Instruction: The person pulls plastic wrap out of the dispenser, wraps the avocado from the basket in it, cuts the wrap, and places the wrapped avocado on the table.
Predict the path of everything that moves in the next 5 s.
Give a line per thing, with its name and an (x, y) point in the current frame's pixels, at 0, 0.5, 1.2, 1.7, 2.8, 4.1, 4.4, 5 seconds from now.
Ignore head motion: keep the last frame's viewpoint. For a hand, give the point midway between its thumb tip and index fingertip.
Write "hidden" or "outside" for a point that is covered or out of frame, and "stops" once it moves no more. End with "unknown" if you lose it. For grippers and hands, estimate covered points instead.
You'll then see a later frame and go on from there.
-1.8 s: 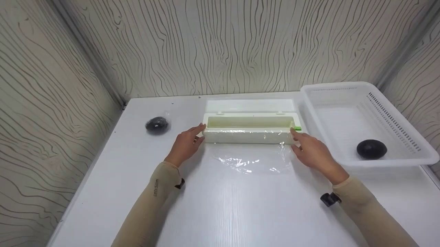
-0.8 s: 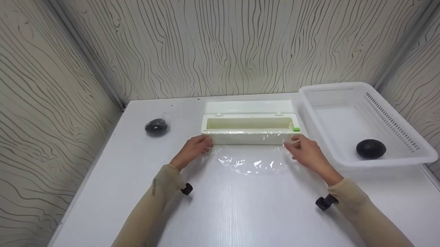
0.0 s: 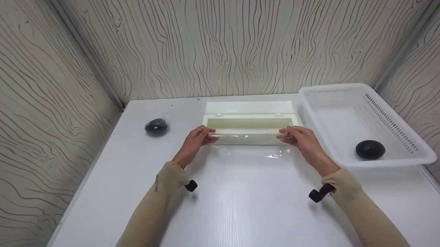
clear plastic wrap sheet: (249, 142) (249, 130) (249, 124) (250, 133) (250, 169) stops
left hand: (217, 138) (218, 126) (215, 118) (214, 125) (212, 181) (211, 148) (214, 132) (219, 135)
right hand: (290, 137) (290, 129) (296, 120) (300, 125) (295, 189) (290, 147) (290, 146) (293, 148)

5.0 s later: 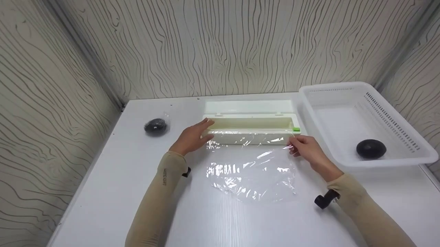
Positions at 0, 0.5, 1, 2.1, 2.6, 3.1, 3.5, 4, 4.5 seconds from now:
clear plastic wrap sheet: (250, 167) (250, 167) (249, 166) (249, 156) (250, 146) (250, 141) (251, 136) (254, 160) (256, 190)
left hand: (219, 135) (205, 139) (215, 146) (213, 131) (212, 129) (212, 124) (210, 123) (209, 146) (213, 176)
right hand: (293, 147) (291, 143) (287, 144) (291, 133) (291, 128) (294, 125) (299, 123) (302, 141) (296, 175)

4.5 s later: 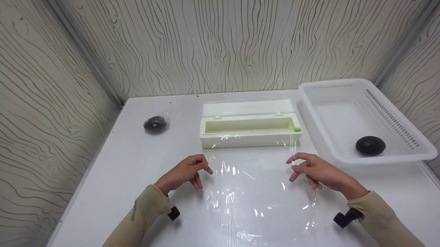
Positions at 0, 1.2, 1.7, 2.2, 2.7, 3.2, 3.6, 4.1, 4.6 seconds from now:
white plastic wrap dispenser: (250, 128) (249, 119) (247, 113) stops
clear plastic wrap sheet: (256, 187) (251, 173) (249, 165) (249, 164) (248, 164) (249, 160) (248, 157) (247, 144) (247, 140)
left hand: (212, 173) (212, 130) (212, 124) (212, 124) (219, 136) (219, 128) (217, 125) (217, 119) (216, 116)
right hand: (295, 172) (289, 138) (288, 131) (287, 130) (284, 130) (284, 124) (285, 120) (287, 114) (289, 111)

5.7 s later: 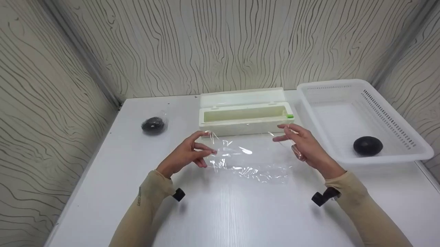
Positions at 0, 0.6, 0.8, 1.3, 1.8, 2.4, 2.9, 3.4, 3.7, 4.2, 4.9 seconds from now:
clear plastic wrap sheet: (248, 154) (248, 162) (250, 162) (257, 167) (262, 169) (262, 171) (264, 173) (263, 173) (258, 174) (253, 172) (251, 169)
left hand: (218, 149) (224, 183) (222, 178) (227, 177) (241, 170) (250, 182) (228, 196) (246, 179) (239, 182) (223, 200) (226, 185)
right hand: (286, 135) (287, 171) (288, 182) (281, 175) (276, 184) (272, 196) (277, 194) (275, 194) (275, 189) (277, 191) (285, 178)

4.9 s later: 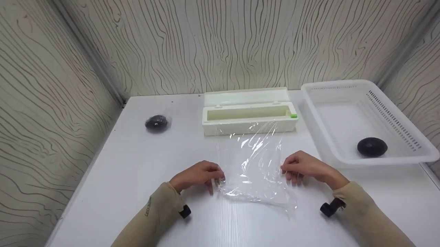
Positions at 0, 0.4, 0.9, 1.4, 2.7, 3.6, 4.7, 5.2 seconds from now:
clear plastic wrap sheet: (254, 168) (253, 167) (253, 167) (253, 166) (252, 156) (247, 145) (248, 145) (253, 156)
left hand: (228, 184) (227, 186) (225, 187) (222, 173) (221, 122) (217, 115) (212, 135) (226, 164)
right hand: (287, 178) (284, 170) (293, 175) (291, 154) (288, 120) (289, 112) (288, 127) (282, 150)

